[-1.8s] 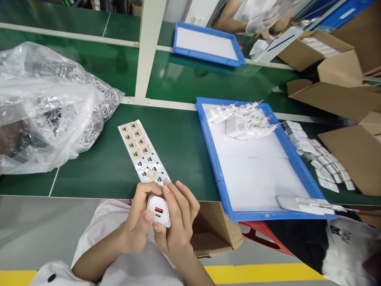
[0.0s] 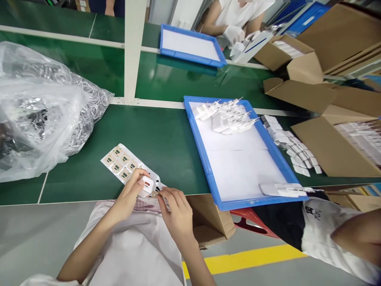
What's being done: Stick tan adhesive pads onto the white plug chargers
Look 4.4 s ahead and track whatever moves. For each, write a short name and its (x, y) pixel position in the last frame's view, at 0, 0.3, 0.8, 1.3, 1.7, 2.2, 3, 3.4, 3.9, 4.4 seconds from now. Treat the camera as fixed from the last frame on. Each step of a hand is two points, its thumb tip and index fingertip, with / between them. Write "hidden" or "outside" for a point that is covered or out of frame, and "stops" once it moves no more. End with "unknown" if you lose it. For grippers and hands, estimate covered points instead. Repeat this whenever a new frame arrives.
white plug charger: (146, 184) (146, 182) (139, 174) (137, 182) (123, 182) (120, 189) (128, 199) (129, 203) (129, 194) (135, 193)
white sheet of adhesive pads: (135, 175) (134, 174) (125, 168) stops
tan adhesive pad: (155, 193) (154, 193) (167, 183) (168, 175) (158, 168) (153, 171) (144, 183) (146, 186) (142, 201) (140, 200)
left hand: (144, 175)/(148, 180) (144, 174)/(148, 178) (138, 173)/(144, 170) (150, 191)/(131, 176) (147, 201)/(130, 169) (146, 184)/(128, 171) (137, 183)/(144, 177) (143, 190)/(145, 180) (114, 195)/(134, 171) (125, 199)/(133, 173)
right hand: (160, 193)/(157, 194) (163, 192)/(157, 192) (172, 182)/(173, 191) (176, 171)/(172, 188) (168, 168)/(164, 185) (163, 172)/(158, 186) (154, 179)/(153, 192) (149, 180)/(153, 193) (149, 192)/(159, 212) (149, 194)/(158, 212)

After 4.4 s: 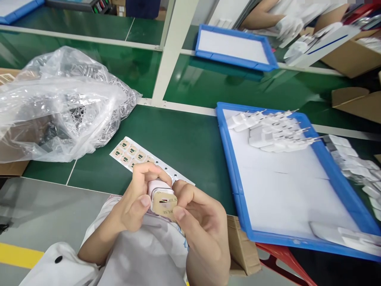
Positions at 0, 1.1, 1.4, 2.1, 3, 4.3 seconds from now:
white plug charger: (160, 196) (162, 195) (163, 194) (158, 187) (158, 196) (153, 193)
tan adhesive pad: (164, 204) (166, 202) (168, 203) (165, 205) (163, 205) (204, 201)
left hand: (150, 200)/(160, 175) (166, 207)/(164, 177) (156, 203)/(162, 174) (155, 198)/(157, 181) (155, 204)/(154, 180) (178, 200)/(156, 181)
right hand: (174, 200)/(181, 222) (174, 197)/(179, 221) (172, 203)/(180, 223) (166, 209)/(176, 230) (170, 201)/(175, 222) (207, 195)/(205, 215)

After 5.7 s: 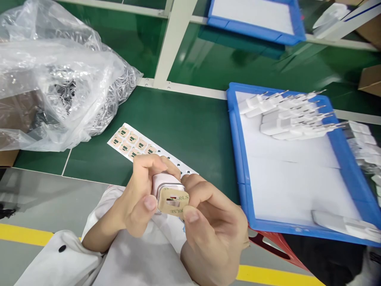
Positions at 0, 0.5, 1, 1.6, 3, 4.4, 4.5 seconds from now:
white plug charger: (169, 193) (170, 193) (170, 191) (170, 189) (173, 187) (179, 192) (179, 192)
tan adhesive pad: (173, 201) (175, 200) (173, 197) (170, 195) (174, 190) (180, 196) (180, 196)
left hand: (167, 205)/(165, 173) (179, 205)/(169, 177) (179, 201)/(169, 182) (176, 201)/(166, 181) (145, 175)/(170, 170) (169, 182)/(175, 179) (168, 180)/(173, 177)
right hand: (182, 195)/(186, 219) (179, 196)/(188, 219) (176, 196)/(186, 218) (176, 190)/(197, 197) (190, 168)/(175, 183) (198, 173)/(176, 180) (197, 173)/(176, 181)

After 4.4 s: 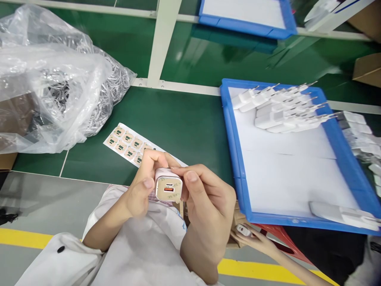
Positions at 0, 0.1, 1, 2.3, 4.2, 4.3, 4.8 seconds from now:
white plug charger: (168, 185) (168, 185) (166, 175) (203, 196) hidden hidden hidden
tan adhesive pad: (169, 189) (169, 189) (167, 177) (204, 198) hidden hidden hidden
left hand: (156, 175)/(164, 173) (155, 174)/(163, 172) (153, 166)/(162, 163) (211, 184)/(203, 190) unknown
right hand: (186, 166)/(167, 175) (185, 167)/(167, 176) (153, 179)/(164, 165) (235, 198)/(195, 181) (304, 144)/(322, 128) (273, 124)/(285, 107) (263, 118)/(266, 113)

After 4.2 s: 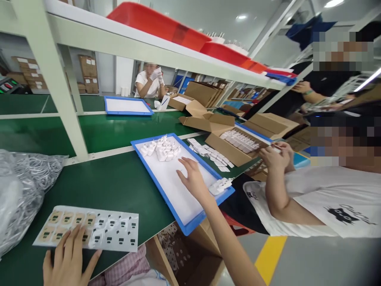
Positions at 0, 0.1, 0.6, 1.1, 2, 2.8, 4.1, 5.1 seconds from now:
white sheet of adhesive pads: hidden (90, 231) (92, 225) (84, 220) stops
white plug charger: hidden hidden (161, 158) (45, 267) outside (64, 284) outside outside
silver trim ring: hidden hidden hidden hidden outside (80, 275) outside (75, 285)
right hand: (180, 169)/(180, 159) (166, 163)/(165, 153) (162, 160)/(162, 157) (65, 260)/(64, 244) outside outside/(74, 267) outside/(71, 275) (75, 283)/(70, 279)

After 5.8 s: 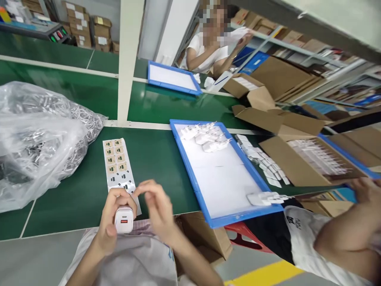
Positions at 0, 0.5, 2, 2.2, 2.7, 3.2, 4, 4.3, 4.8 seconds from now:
white plug charger: (124, 220) (115, 202) (97, 196) stops
silver trim ring: (124, 217) (114, 201) (103, 194) stops
white plug charger: (210, 147) (210, 149) (6, 252) (23, 251) (102, 247) (128, 251) (133, 242) (131, 236) (130, 237)
silver trim ring: hidden hidden hidden (32, 189) (125, 221) (137, 233) (133, 239) (130, 230) (129, 232)
left hand: (105, 236)/(128, 199) (123, 200)/(116, 194) (42, 242)/(15, 232) (58, 243)/(36, 227) (129, 240)/(115, 235) (147, 244)/(139, 243) (127, 244)/(132, 223) (121, 237)/(123, 221) (122, 247)/(126, 222)
right hand: (153, 187)/(141, 182) (213, 152)/(209, 148) (37, 155)/(35, 166) (14, 186)/(45, 185) (126, 209)/(124, 209) (138, 250)/(133, 214) (131, 248)/(126, 228) (129, 245)/(128, 209) (128, 246)/(143, 204)

